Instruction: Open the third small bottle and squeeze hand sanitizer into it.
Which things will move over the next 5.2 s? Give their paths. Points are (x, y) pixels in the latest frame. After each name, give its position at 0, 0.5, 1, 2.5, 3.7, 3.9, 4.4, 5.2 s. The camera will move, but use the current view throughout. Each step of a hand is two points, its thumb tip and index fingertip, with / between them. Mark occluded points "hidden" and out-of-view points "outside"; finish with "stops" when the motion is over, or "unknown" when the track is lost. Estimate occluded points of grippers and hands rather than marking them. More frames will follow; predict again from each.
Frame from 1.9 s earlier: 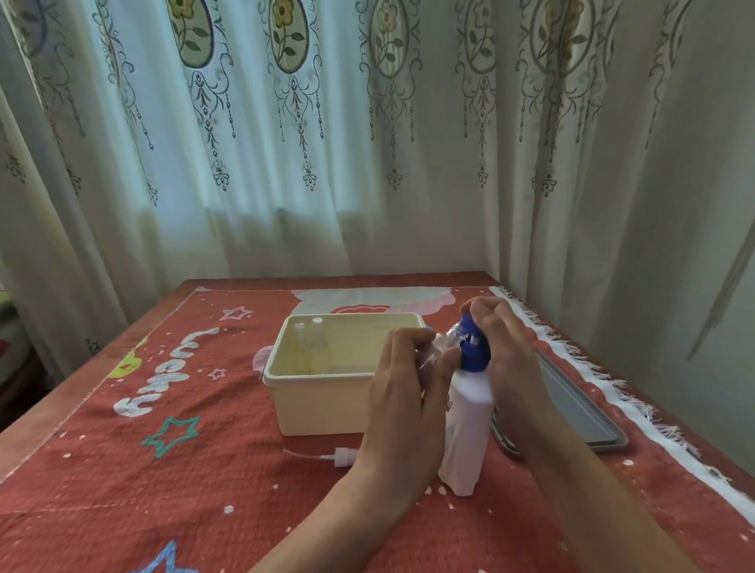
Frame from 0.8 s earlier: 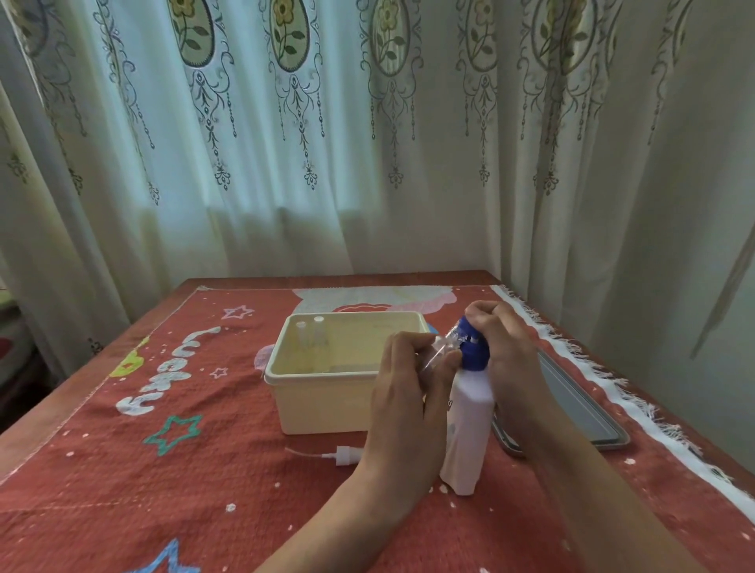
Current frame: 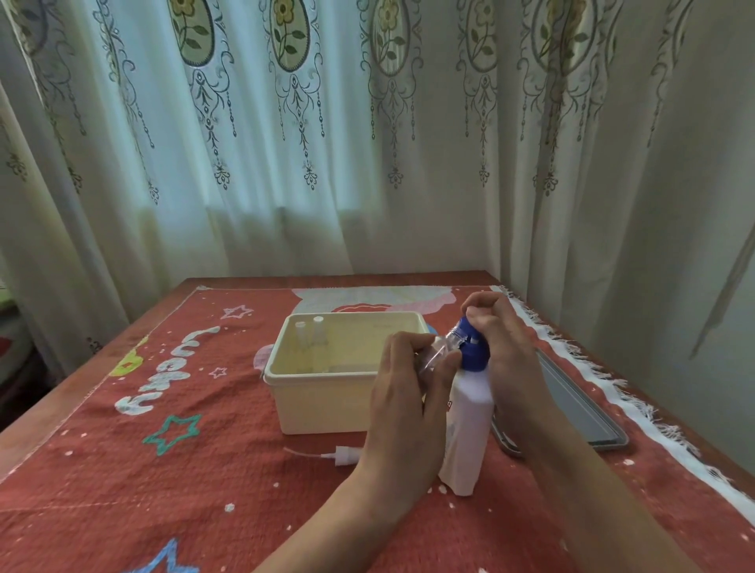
right hand: (467, 310)/(462, 312) (469, 309)/(463, 310) (476, 301)/(461, 311) (470, 308)/(463, 309) (471, 309)/(462, 312) (477, 301)/(455, 310) (474, 304)/(462, 310) (479, 299)/(465, 304)

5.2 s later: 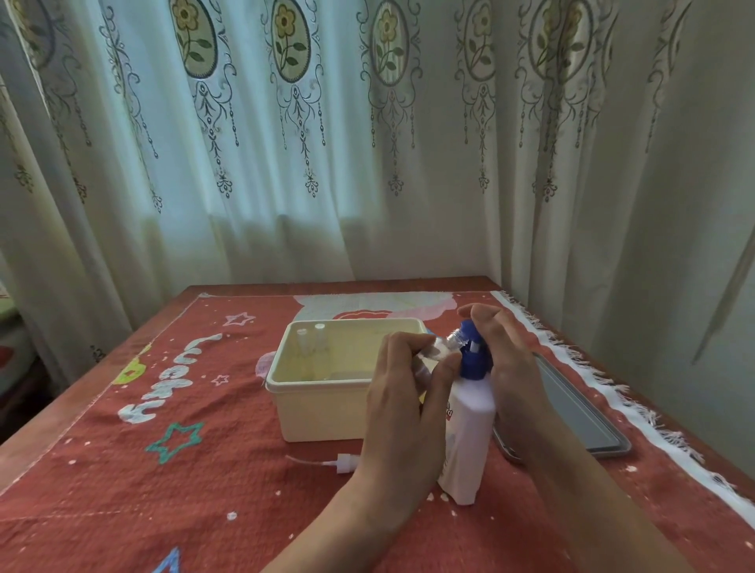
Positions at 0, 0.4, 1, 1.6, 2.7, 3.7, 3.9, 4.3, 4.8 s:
right hand: (479, 307)/(465, 312) (471, 311)/(463, 315) (467, 317)/(464, 317) (473, 311)/(463, 315) (468, 315)/(460, 319) (467, 316)/(461, 316) (471, 310)/(464, 313) (468, 315)/(465, 316) (464, 319)/(460, 322)

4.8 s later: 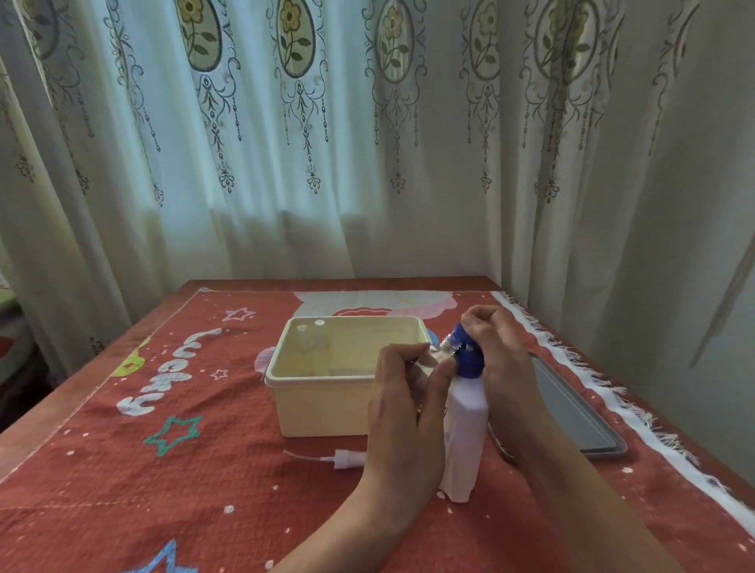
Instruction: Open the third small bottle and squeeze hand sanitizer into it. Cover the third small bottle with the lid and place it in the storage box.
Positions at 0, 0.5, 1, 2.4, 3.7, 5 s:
small clear bottle: (429, 363) (428, 366) (427, 365) (319, 390) (327, 452) (336, 463)
white spray cap with tube: (342, 458) (342, 458) (342, 458) (342, 458) (352, 409) (349, 406)
left hand: (450, 362)/(436, 355) (446, 359)/(440, 356) (446, 357)/(439, 354) (331, 391)/(321, 372) (334, 452)/(327, 431) (344, 465)/(345, 435)
right hand: (464, 317)/(460, 320) (462, 318)/(457, 321) (460, 317)/(455, 319) (364, 363)/(357, 355) (348, 411)/(344, 416) (346, 406)/(343, 404)

